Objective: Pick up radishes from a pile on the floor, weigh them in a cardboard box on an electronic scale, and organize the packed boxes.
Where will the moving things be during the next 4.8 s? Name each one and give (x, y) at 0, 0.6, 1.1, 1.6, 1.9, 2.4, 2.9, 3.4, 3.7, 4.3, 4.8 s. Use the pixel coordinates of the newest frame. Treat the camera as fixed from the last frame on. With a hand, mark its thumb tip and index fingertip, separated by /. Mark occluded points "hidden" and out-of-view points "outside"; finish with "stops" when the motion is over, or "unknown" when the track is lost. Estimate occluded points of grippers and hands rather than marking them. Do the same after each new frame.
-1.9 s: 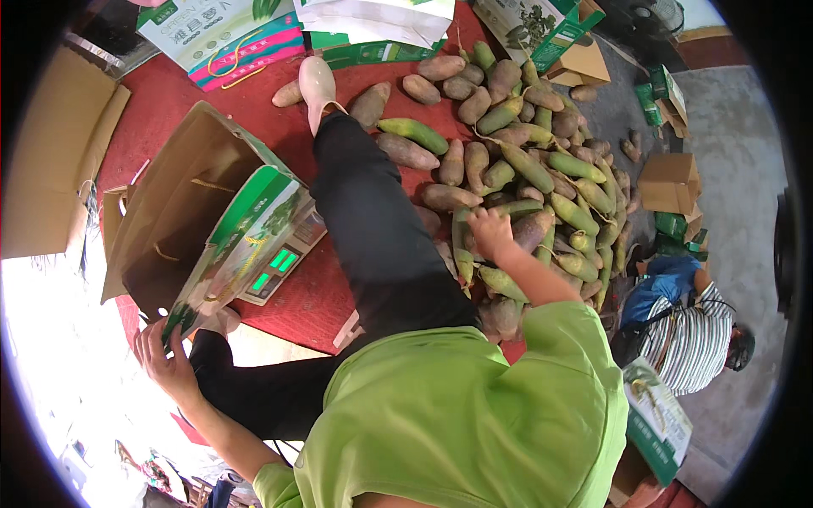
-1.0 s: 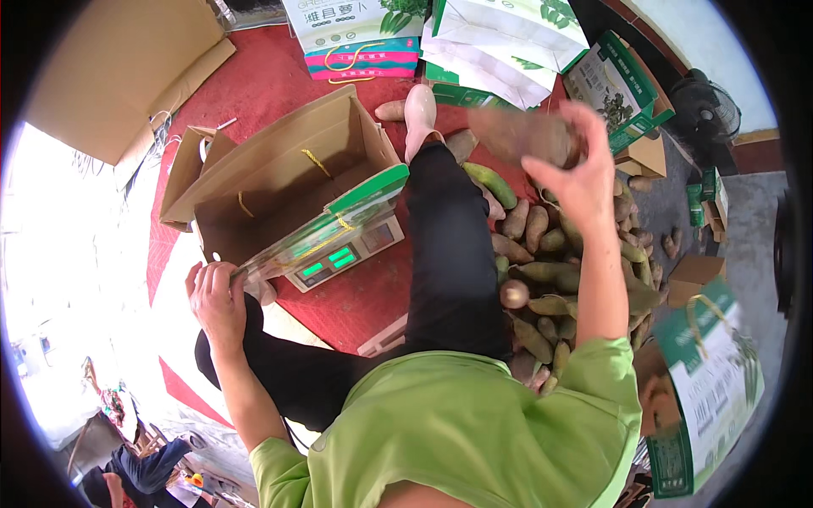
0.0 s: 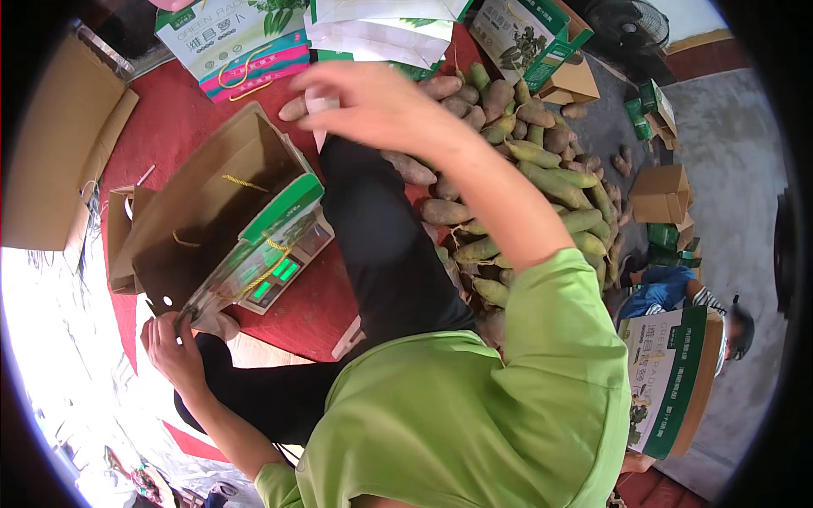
green and white cardboard gift box: (226, 222) (220, 221) (216, 219) (211, 228) (213, 230) (221, 226) (221, 225) (215, 226) (216, 223) (215, 238) (210, 239)
green radish with thin root: (527, 215) (527, 215) (525, 211) (412, 77) (117, 210) hidden hidden hidden hidden hidden hidden
green radish with thin root: (480, 250) (480, 250) (480, 250) (480, 250) (480, 250) (480, 250) (467, 243) (476, 235) (485, 189) (141, 200) hidden
right hand: (311, 127)/(302, 95) (459, 233)/(457, 228) (470, 187)/(478, 192) (516, 53)/(505, 75) (151, 75)/(153, 71) (262, 142)/(259, 133) (485, 253)/(490, 247) (493, 236)/(495, 240) (511, 156)/(505, 166) (117, 161)/(119, 166) (185, 226)/(177, 198)

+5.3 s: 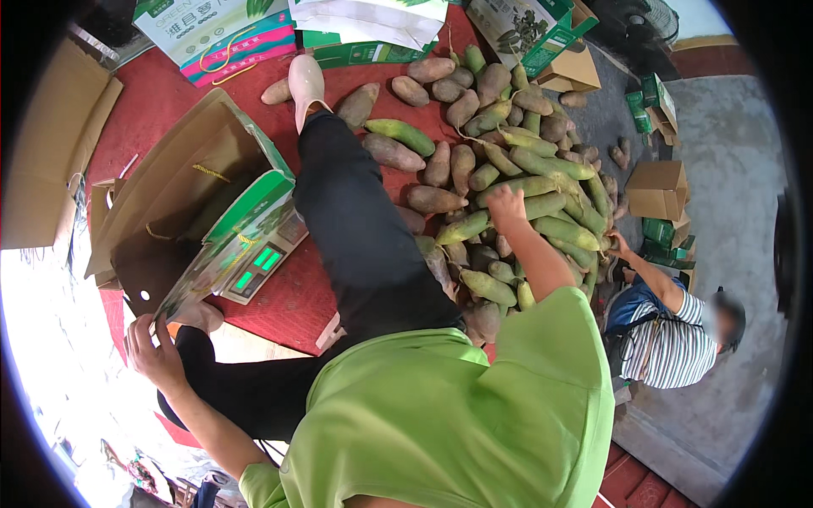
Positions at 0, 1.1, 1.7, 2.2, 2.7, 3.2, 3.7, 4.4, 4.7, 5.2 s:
green and white cardboard gift box: (201, 216) (191, 214) (186, 227) (195, 213) (193, 214) (189, 212) (186, 223) (198, 212) (200, 209) (197, 206)
long green radish: (521, 189) (489, 80) (333, 136) (242, 189) stops
long green radish: (542, 206) (542, 206) (542, 206) (542, 206) (504, 191) (497, 183) hidden hidden hidden hidden
right hand: (496, 212)/(491, 203) (520, 86)/(533, 55) (176, 210)/(150, 165) (532, 152)/(557, 147) (534, 180)/(547, 176) (525, 170)/(537, 154) (361, 40)/outside (468, 139)/(472, 127) (487, 223)/(491, 215) (463, 287)/(468, 270)

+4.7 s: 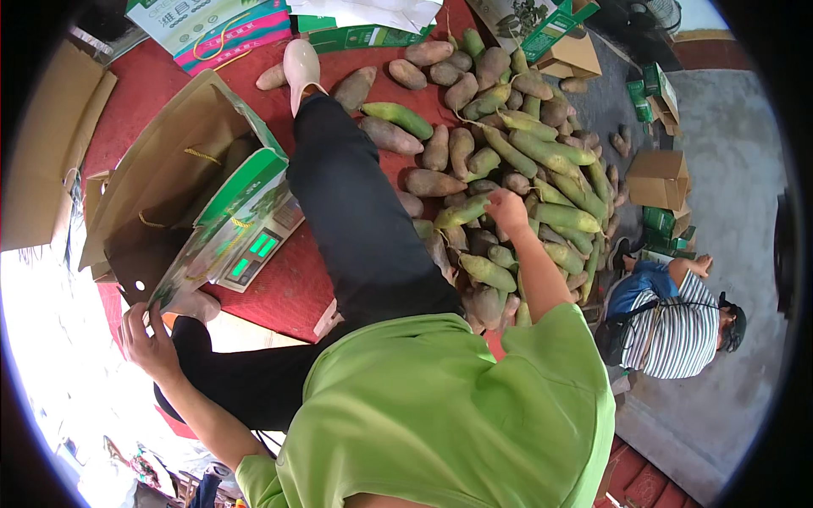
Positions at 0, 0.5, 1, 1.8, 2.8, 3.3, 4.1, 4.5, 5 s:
green and white cardboard gift box: (193, 197) (190, 193) (179, 202) (185, 200) (186, 196) (184, 202) hidden hidden (177, 214)
pale green radish: (488, 272) (486, 264) (484, 257) (207, 141) (196, 213) (196, 213) (196, 213) (196, 213) hidden
yellow-green radish: (462, 212) (462, 212) (462, 212) hidden (482, 204) (484, 200) (449, 31) (186, 94) (190, 230)
right hand: (486, 207)/(489, 199) (462, 272)/(466, 254) (477, 258)/(482, 238) (185, 136)/(194, 75) (449, 215)/(443, 207) (457, 208)/(450, 198) (508, 36)/(522, 4) (157, 128)/(153, 48) (174, 179)/(181, 123)

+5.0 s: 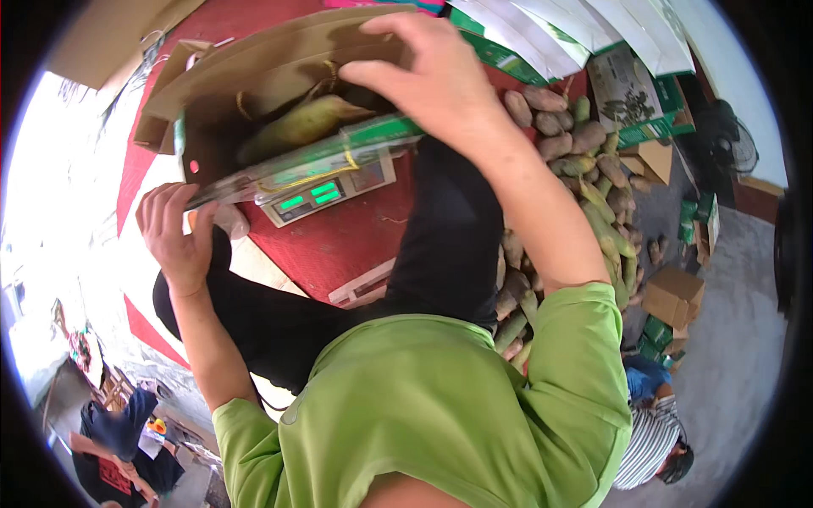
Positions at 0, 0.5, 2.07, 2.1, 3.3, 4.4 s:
green and white cardboard gift box: (299, 114) (306, 120) (273, 121) (276, 117) (292, 113) (308, 108)
left hand: (211, 199)/(192, 187) (193, 197)/(182, 187) (174, 180)/(172, 176) (167, 188)/(166, 184) (268, 193)/(251, 165) (285, 161)/(284, 159)
right hand: (353, 77)/(378, 34) (544, 214)/(550, 206) (551, 225)/(552, 219) (546, 211)/(547, 204) (395, 24)/(380, 6) (373, 17)/(382, 15)

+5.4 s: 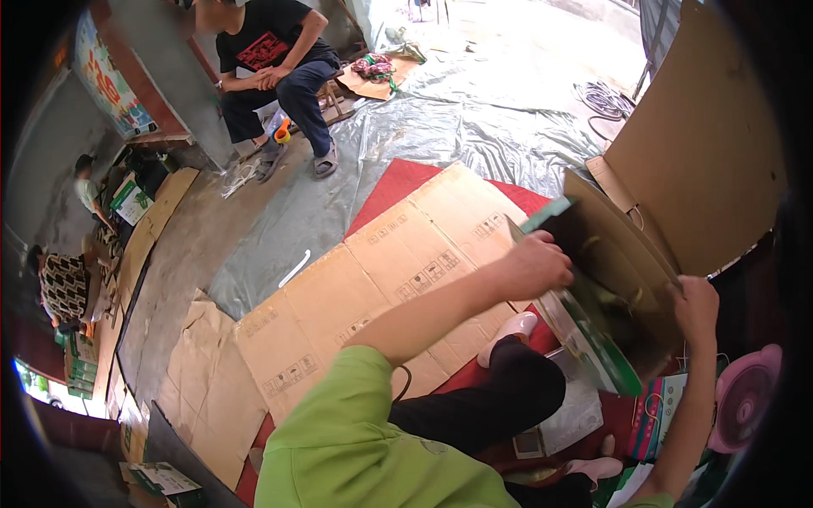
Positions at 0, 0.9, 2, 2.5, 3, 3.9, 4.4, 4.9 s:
green and white cardboard gift box: (597, 290) (243, 357) (334, 364) (281, 369) (310, 370) stops
left hand: (552, 284)/(550, 285) (254, 342)/(254, 345) (403, 391)/(403, 373) (376, 385)/(363, 363) (361, 387)/(363, 386) (420, 355)/(426, 356) (621, 364)/(623, 363) (714, 461)/(717, 447)
right hand: (671, 288)/(678, 292) (344, 359)/(358, 359) (607, 409)/(608, 397) (614, 412)/(615, 401) (606, 418)/(607, 409) outside unknown

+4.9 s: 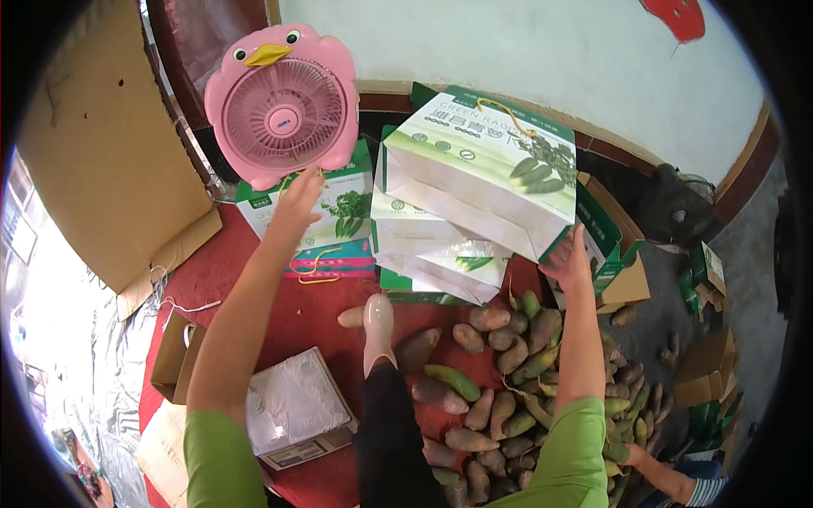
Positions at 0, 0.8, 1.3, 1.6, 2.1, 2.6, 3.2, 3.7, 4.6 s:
green and white cardboard gift box: (483, 168) (507, 186) (239, 303) (233, 347) (273, 393) (264, 379) (251, 396) stops
left hand: (316, 179)/(314, 168) (291, 263)/(311, 242) (173, 429)/(168, 413) (162, 439)/(165, 426) (183, 468)/(179, 456) (171, 440)/(177, 433) (210, 464)/(197, 437) (202, 464)/(202, 458) (212, 465)/(210, 460)
right hand: (582, 225)/(562, 231) (573, 270)/(561, 257) (346, 324)/(340, 319) (311, 326)/(313, 324) (290, 357)/(289, 358) (325, 356)/(313, 338) (460, 395)/(457, 386) (443, 480)/(443, 475) (580, 462)/(578, 452)

